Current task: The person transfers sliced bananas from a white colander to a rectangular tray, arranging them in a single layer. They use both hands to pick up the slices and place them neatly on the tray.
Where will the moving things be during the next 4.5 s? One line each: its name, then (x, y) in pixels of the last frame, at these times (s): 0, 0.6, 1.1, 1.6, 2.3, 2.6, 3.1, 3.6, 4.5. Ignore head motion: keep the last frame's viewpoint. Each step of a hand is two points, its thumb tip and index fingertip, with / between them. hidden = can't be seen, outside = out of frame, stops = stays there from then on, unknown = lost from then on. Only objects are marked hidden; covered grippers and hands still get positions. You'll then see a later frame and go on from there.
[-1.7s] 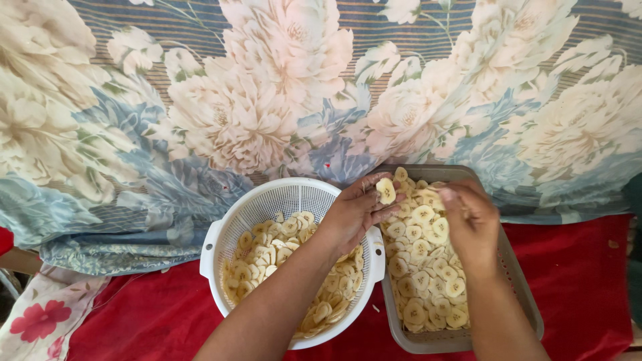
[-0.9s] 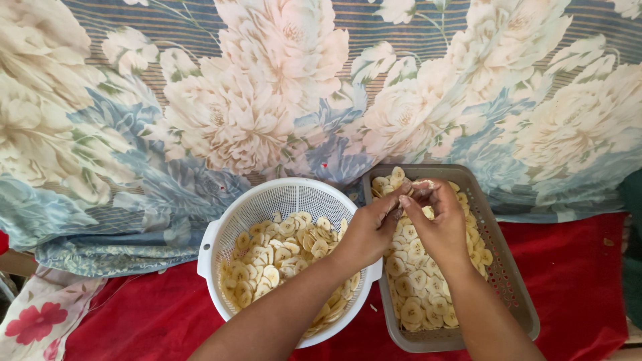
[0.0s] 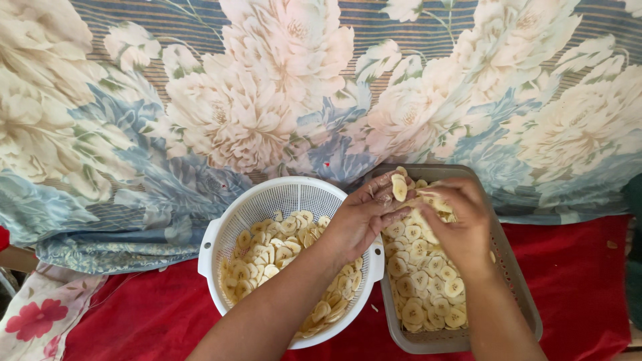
bunch of banana slices: hidden hidden hidden hidden (377, 229) (357, 201) (370, 214) (369, 205) (384, 205)
left hand: (390, 201)/(401, 176) (391, 196)/(402, 188) (393, 206)/(397, 190) (335, 241)/(337, 232) (377, 213)/(383, 216) (348, 195)/(355, 190) (368, 212)/(378, 208) (367, 219)/(375, 196) (376, 230)/(393, 197)
right hand: (418, 203)/(425, 190) (434, 194)/(429, 190) (427, 202)/(427, 192) (448, 192)/(445, 192) (388, 221)/(382, 203) (385, 223)/(380, 209) (379, 225)/(375, 207) (445, 190)/(445, 186) (387, 221)/(392, 211)

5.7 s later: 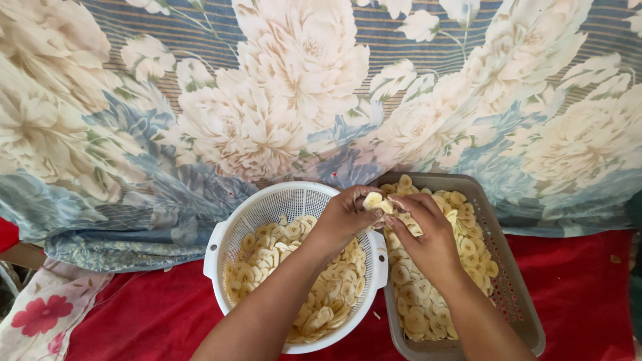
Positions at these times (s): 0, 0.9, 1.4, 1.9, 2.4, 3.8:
bunch of banana slices: (377, 204) (383, 207) (384, 203) (385, 205) (389, 216) (386, 208)
right hand: (391, 220)/(393, 200) (394, 217)/(398, 206) (414, 207)/(414, 201) (399, 217)/(399, 200) (413, 208)/(406, 194) (445, 201)/(447, 189)

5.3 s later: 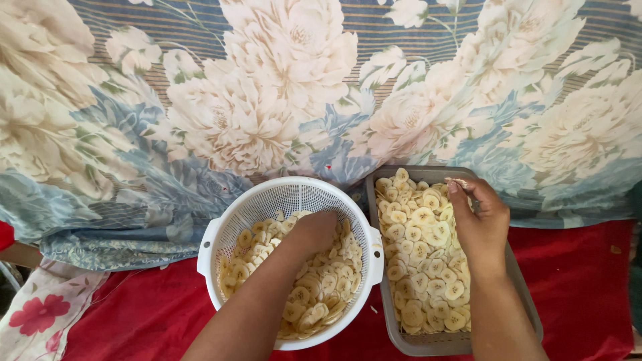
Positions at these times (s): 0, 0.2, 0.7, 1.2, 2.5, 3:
bunch of banana slices: hidden (332, 229) (368, 210) (388, 197) (400, 217) (386, 197)
left hand: (327, 236)/(330, 225) (328, 236)/(335, 217) (370, 204)/(373, 197) (384, 186)/(391, 190) (393, 197)/(400, 196) (388, 206)/(391, 185)
right hand: (451, 186)/(452, 181) (446, 189)/(447, 183) (399, 213)/(392, 196) (396, 221)/(395, 196) (428, 191)/(427, 184) (405, 222)/(398, 203)

